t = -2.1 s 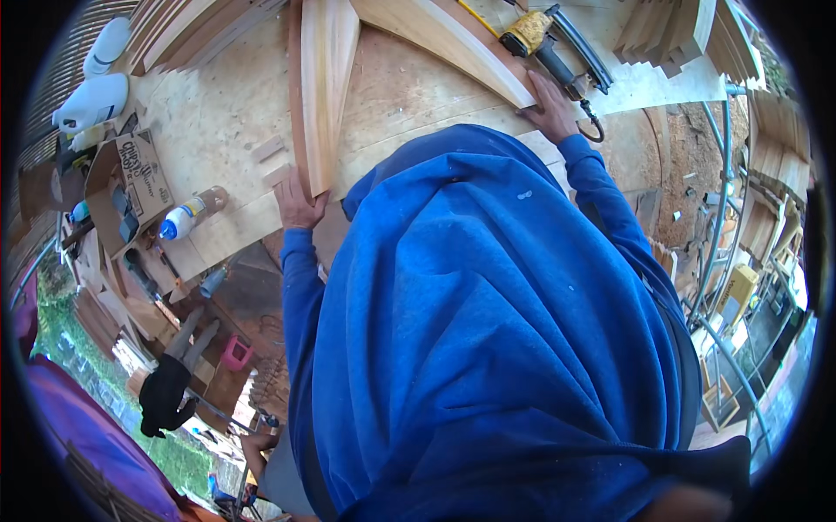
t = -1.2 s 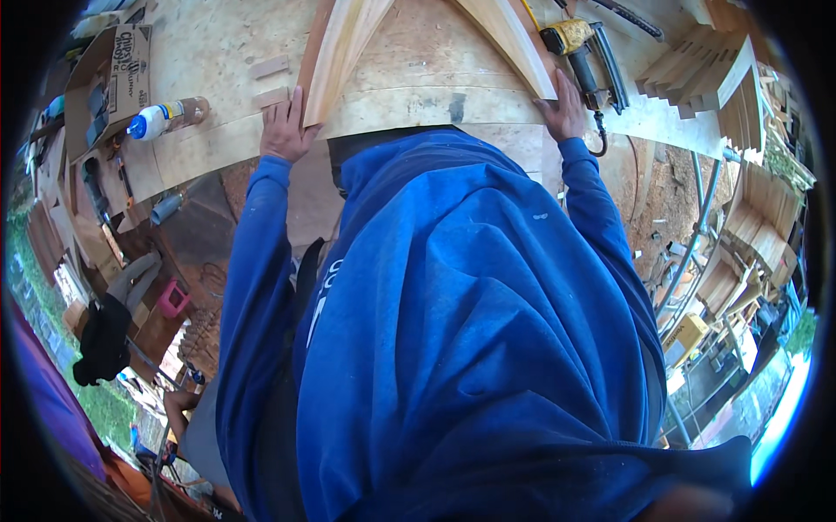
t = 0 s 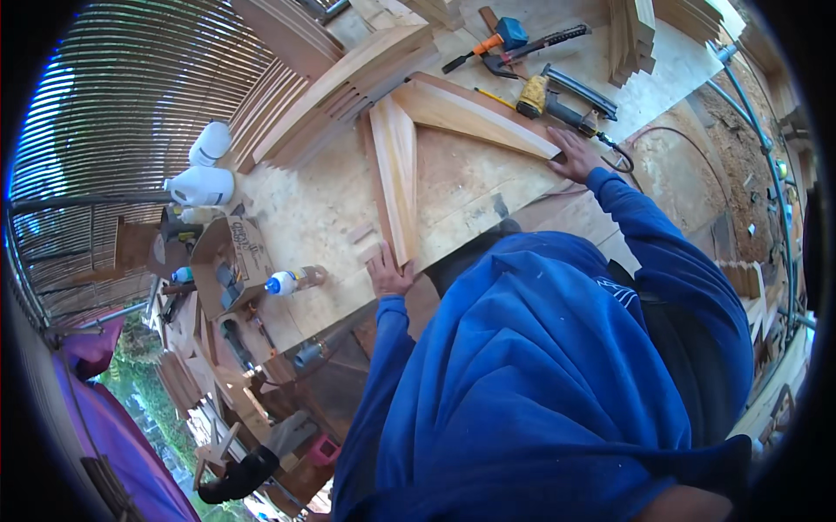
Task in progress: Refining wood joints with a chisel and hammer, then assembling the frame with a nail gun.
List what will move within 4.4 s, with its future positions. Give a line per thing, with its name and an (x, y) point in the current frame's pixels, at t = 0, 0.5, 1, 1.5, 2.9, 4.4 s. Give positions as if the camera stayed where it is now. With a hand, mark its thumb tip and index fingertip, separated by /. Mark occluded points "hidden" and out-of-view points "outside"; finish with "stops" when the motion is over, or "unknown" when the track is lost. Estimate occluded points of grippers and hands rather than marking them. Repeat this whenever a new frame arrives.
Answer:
left hand: (413, 261)/(383, 242) (407, 254)/(377, 235) (413, 262)/(382, 242) (409, 259)/(377, 241) (416, 251)/(377, 233) (422, 231)/(397, 229)
right hand: (551, 163)/(550, 127) (549, 157)/(548, 121) (552, 163)/(550, 126) (549, 164)/(550, 127) (545, 158)/(542, 130) (509, 151)/(505, 113)

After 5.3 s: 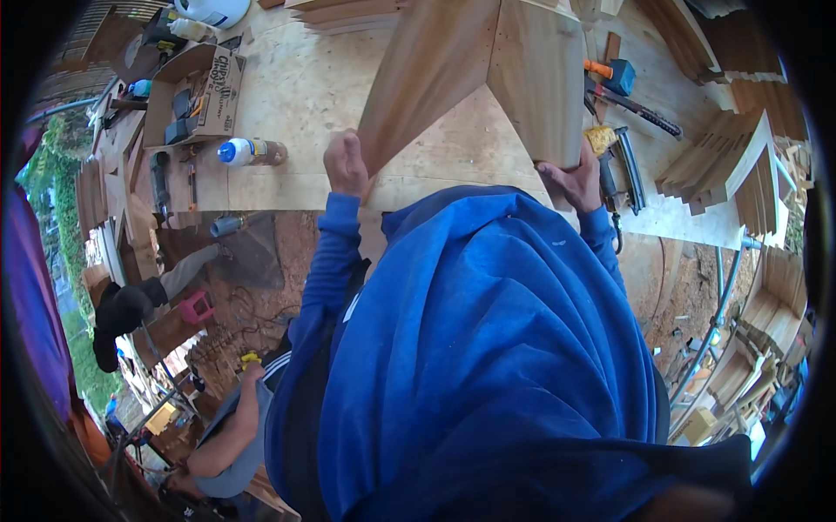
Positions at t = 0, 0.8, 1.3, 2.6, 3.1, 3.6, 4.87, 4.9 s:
V-shaped wooden frame piece: (491, 59) (436, 128) (476, 154) (422, 144) (433, 150) (430, 157) (461, 140) (460, 141)
yellow pneumatic nail gun: (611, 159) (611, 159) (611, 158) (439, 39) (450, 49) (466, 40) (617, 160) (617, 160)
left hand: (349, 134)/(357, 144) (321, 133)/(337, 111) (406, 153)/(396, 128) (452, 184)/(421, 153) (449, 177)/(420, 151) (448, 178)/(420, 152) (389, 138)/(383, 96) (388, 140)/(384, 100)
right hand: (537, 167)/(556, 137) (503, 157)/(524, 132) (596, 178)/(628, 153) (427, 45)/(440, 49) (442, 59)/(449, 61) (457, 48)/(464, 51) (544, 154)/(534, 109) (541, 157)/(527, 110)

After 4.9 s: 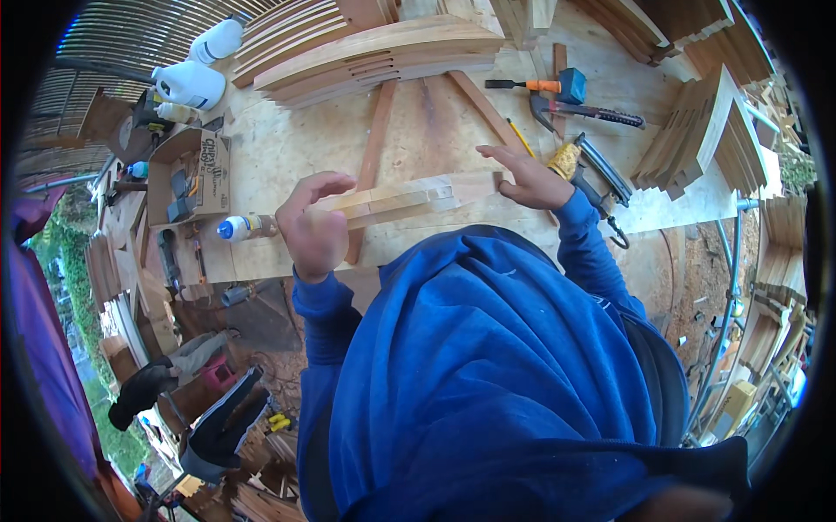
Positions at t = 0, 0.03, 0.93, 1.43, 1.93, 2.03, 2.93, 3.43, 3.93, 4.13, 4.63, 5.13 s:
V-shaped wooden frame piece: (405, 198) (406, 199) (395, 192) (369, 206) (353, 190) (358, 187) (355, 178) (360, 171) (411, 171) stops
left hand: (341, 211)/(335, 173) (341, 213)/(338, 176) (323, 216)/(334, 191) (347, 230)/(342, 198) (380, 225)/(348, 187) (380, 225)/(349, 188) (375, 241)/(348, 183) (339, 205)/(317, 185) (316, 203)/(302, 186) (316, 205)/(302, 182) (317, 201)/(301, 194) (290, 192)/(289, 170)
right hand: (503, 184)/(485, 144) (500, 188)/(478, 148) (462, 203)/(463, 154) (471, 234)/(471, 146) (450, 189)/(433, 162) (454, 192)/(437, 164) (448, 171)/(433, 145) (453, 187)/(457, 111) (485, 187)/(490, 137) (499, 187)/(506, 143) (496, 196)/(496, 165) (497, 198)/(495, 179)

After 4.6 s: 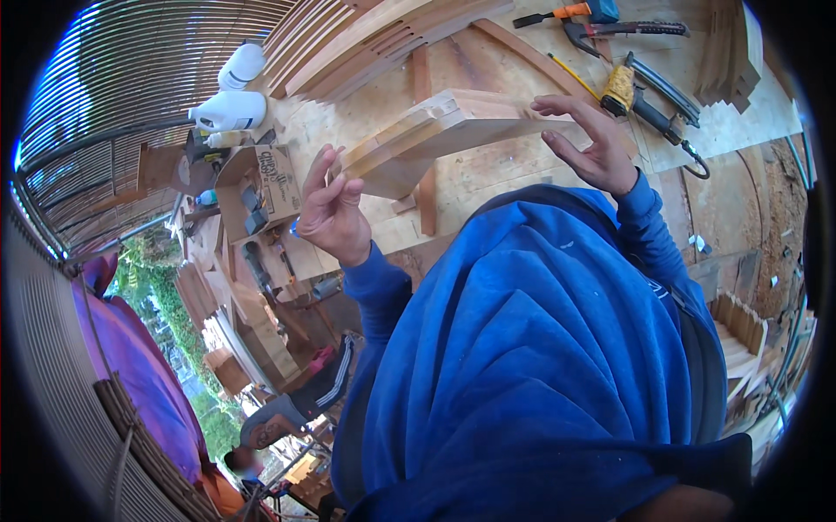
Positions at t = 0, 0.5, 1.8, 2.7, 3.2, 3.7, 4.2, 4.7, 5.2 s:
orange-handled chisel: (554, 14) (554, 14) (540, 17) (620, 218) (531, 228) (257, 294) (259, 134) (483, 31) (497, 45)
claw hammer: (619, 29) (619, 29) (619, 29) (619, 29) (619, 29) (616, 27) (630, 53) (686, 275) (643, 294)
left hand: (363, 182)/(345, 180) (335, 180)/(329, 161) (296, 219)/(304, 158) (339, 74)/(381, 41) (456, 241)/(506, 183) (319, 331)/(299, 287) (216, 127)/(252, 80) (515, 15)/outside (538, 30)/(562, 7)
right hand: (549, 136)/(540, 102) (555, 139)/(547, 119) (547, 20)/(538, 1) (613, 252)/(621, 224) (591, 236)/(570, 191) (641, 33)/(627, 15) (656, 98)/(664, 95) (702, 276)/(671, 263) (658, 299)/(624, 284)

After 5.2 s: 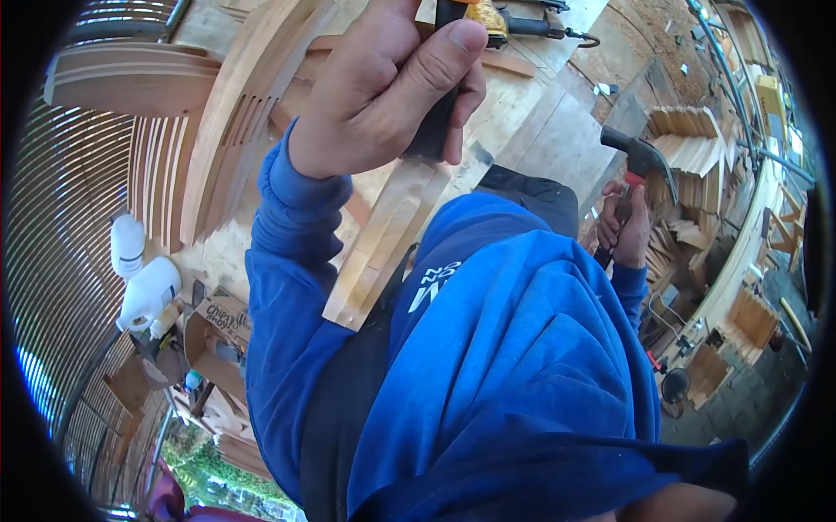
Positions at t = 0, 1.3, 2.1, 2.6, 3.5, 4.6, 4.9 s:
orange-handled chisel: (441, 72) (507, 37) (514, 39) (520, 40) (516, 49) (489, 35) (508, 46)
claw hammer: (630, 189) (698, 146) (705, 13) (693, 5) (684, 13) (707, 55) (699, 32)
left hand: (488, 29)/outside (522, 67)/(531, 1) (528, 85)/(537, 50) (528, 77)/(538, 28) (528, 93)/(531, 32) (512, 64)/outside (522, 84)/(530, 11)
right hand: (642, 183)/(606, 191) (715, 149)/(686, 137) (702, 36)/outside (682, 38)/(658, 6) (673, 42)/(664, 24) (702, 84)/(697, 46) (692, 62)/(683, 21)

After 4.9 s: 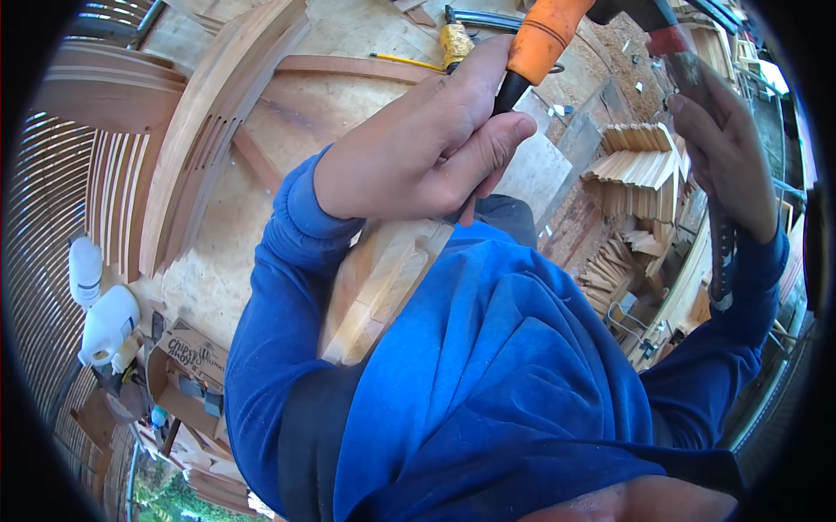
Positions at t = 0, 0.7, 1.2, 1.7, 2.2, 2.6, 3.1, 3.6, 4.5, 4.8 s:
orange-handled chisel: (513, 89) (508, 89) (503, 92) (516, 90) (521, 94) (509, 99) (451, 66) (480, 97) (506, 105) (505, 113)
claw hammer: (687, 81) (703, 67) (667, 69) (687, 56) (687, 73) (679, 56) (713, 184) (702, 141) (668, 69) (643, 82)
left hand: (529, 131)/(535, 53) (521, 138)/(524, 67) (513, 134)/(518, 88) (522, 133)/(528, 78) (528, 136)/(516, 101) (521, 142)/(510, 113) (471, 92)/(462, 52) (491, 134)/(506, 77) (513, 145)/(529, 109) (511, 147)/(518, 133)
right hand: (673, 105)/(667, 64) (686, 80)/(675, 39) (657, 102)/(654, 48) (677, 79)/(681, 29) (676, 102)/(669, 58) (667, 87)/(663, 44) (652, 84)/(653, 88) (649, 67)/(648, 62) (649, 84)/(640, 50) (645, 99)/(634, 60)

